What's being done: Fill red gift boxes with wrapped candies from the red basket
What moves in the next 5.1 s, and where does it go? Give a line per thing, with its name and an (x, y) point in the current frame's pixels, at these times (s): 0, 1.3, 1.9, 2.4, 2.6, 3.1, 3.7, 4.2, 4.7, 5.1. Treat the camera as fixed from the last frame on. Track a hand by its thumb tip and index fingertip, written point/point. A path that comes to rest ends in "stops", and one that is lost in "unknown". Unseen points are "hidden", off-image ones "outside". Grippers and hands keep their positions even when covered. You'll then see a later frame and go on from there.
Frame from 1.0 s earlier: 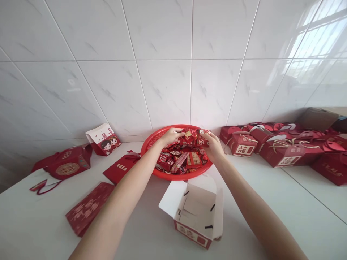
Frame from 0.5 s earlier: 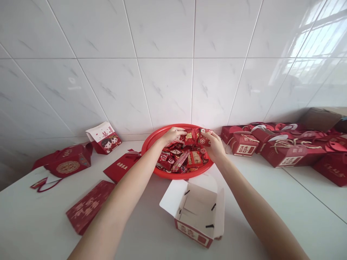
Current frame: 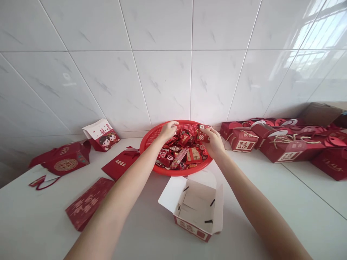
left hand: (177, 129)/(181, 125) (194, 125)/(192, 131) (194, 126)/(196, 129) (198, 163)/(195, 160) (184, 153)/(187, 152) (184, 139)/(183, 143) (184, 155)/(193, 154) (185, 162)/(189, 160) (191, 145)/(185, 148) (189, 141)/(192, 140)
right hand: (200, 129)/(202, 129) (204, 127)/(207, 128) (201, 129)/(205, 129) (207, 127)/(210, 128) stops

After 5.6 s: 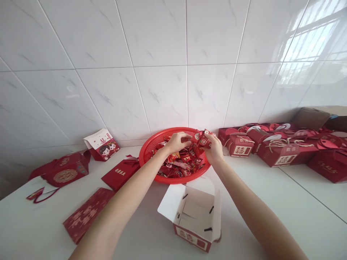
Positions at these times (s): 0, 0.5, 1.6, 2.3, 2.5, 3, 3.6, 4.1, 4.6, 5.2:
red gift box with tan rope handles: (194, 217) (194, 217) (195, 223) (197, 231) (199, 241) (192, 233) (203, 231) (210, 223) (206, 220) (202, 216)
bunch of red wrapped candies: (203, 140) (212, 133) (194, 212) (194, 228) (196, 240) (188, 234) (203, 230) (209, 221) hidden hidden
left hand: (189, 143)/(192, 139) (187, 154)/(189, 149) (185, 238)/(189, 199) (185, 259)/(192, 212) outside/(192, 226) outside/(198, 218) (193, 243)/(205, 235) (193, 239)/(216, 244) (193, 235)/(219, 222) (197, 210)/(190, 194)
right hand: (204, 133)/(207, 134) (209, 126)/(211, 127) (195, 219)/(182, 212) (217, 203)/(199, 179) (219, 217)/(200, 195) (214, 224)/(194, 203) (203, 216)/(202, 199) (209, 182)/(206, 177) (205, 196)/(195, 183) (207, 199)/(202, 200)

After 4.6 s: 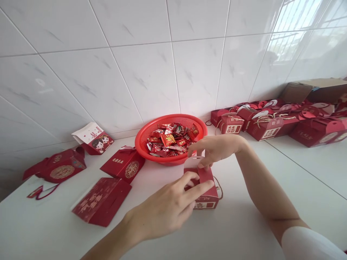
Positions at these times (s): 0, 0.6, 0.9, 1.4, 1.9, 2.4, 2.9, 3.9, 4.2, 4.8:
red gift box with tan rope handles: (202, 188) (197, 187) (198, 186) (190, 183) (190, 182) (189, 186) (191, 176) (198, 184) (202, 187) (248, 144)
left hand: (191, 199)/(212, 187) (194, 182)/(186, 171) (197, 182)/(197, 168) (188, 180)/(184, 173) (189, 179)/(184, 175) (178, 177)/(182, 178) (163, 159)/(166, 152) (197, 178)/(190, 154) (193, 178)/(196, 178) (198, 180)/(200, 187)
right hand: (199, 168)/(190, 161) (201, 171)/(197, 173) (199, 172)/(196, 174) (205, 162)/(206, 165) (211, 180)/(209, 175) (206, 160)/(199, 157) (209, 138)/(205, 137) (194, 163)/(198, 164) (198, 169)/(200, 168) (262, 115)/(269, 116)

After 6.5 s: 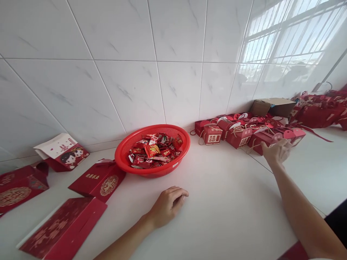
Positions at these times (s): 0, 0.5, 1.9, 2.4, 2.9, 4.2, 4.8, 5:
red gift box with gold emblem and red cord handles: (99, 181) (99, 181) (99, 181) (99, 181) (98, 184) (139, 204) (157, 200) (162, 196)
left hand: (184, 195)/(188, 199) (184, 195)/(189, 199) (186, 200)/(192, 200) (107, 157)/(118, 155) (101, 161)/(99, 169) (120, 175)/(110, 195) (158, 176)/(159, 186) (164, 191)/(173, 181)
right hand: (260, 139)/(275, 134) (203, 146)/(198, 143) unknown

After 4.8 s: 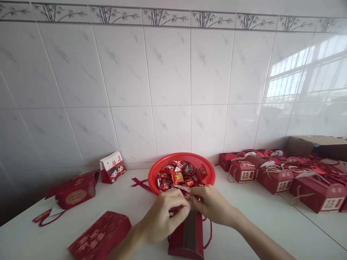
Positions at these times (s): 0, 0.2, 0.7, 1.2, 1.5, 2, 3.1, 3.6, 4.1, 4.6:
red gift box with gold emblem and red cord handles: (187, 233) (190, 230) (188, 236) (185, 240) (184, 245) (177, 240) stops
white and green candy packet: hidden hidden hidden hidden hidden hidden (187, 170) (198, 162) (196, 171) (202, 163)
left hand: (189, 205)/(188, 216) (192, 224)/(201, 215) (189, 238)/(189, 207) outside/(183, 197) outside/(181, 202) (183, 170)/(183, 167) (185, 165)/(185, 164) (182, 165)/(182, 162) (182, 164)/(182, 163) (175, 162)/(176, 159)
right hand: (193, 198)/(200, 205) (193, 195)/(199, 203) (191, 201)/(191, 200) (211, 242)/(210, 227) (211, 259)/(209, 237) (216, 209)/(215, 203) (202, 176)/(201, 172) (199, 160)/(201, 161) (194, 163)/(196, 164) (198, 161)/(198, 160)

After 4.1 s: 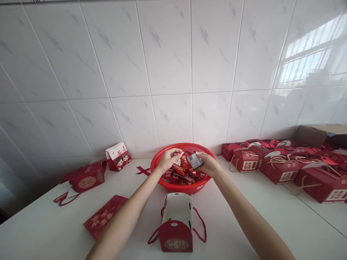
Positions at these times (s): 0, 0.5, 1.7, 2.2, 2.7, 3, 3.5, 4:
white and green candy packet: (196, 161) (202, 153) (201, 155) stops
pink and white wrapped candy: hidden hidden hidden (176, 151) (174, 153) (184, 162) stops
left hand: (183, 154)/(182, 153) (175, 153)/(177, 150) (184, 177)/(184, 175) (182, 152)/(179, 156) (179, 154)/(178, 156) (178, 157)/(181, 154) (181, 180)/(184, 176) (182, 162)/(185, 150)

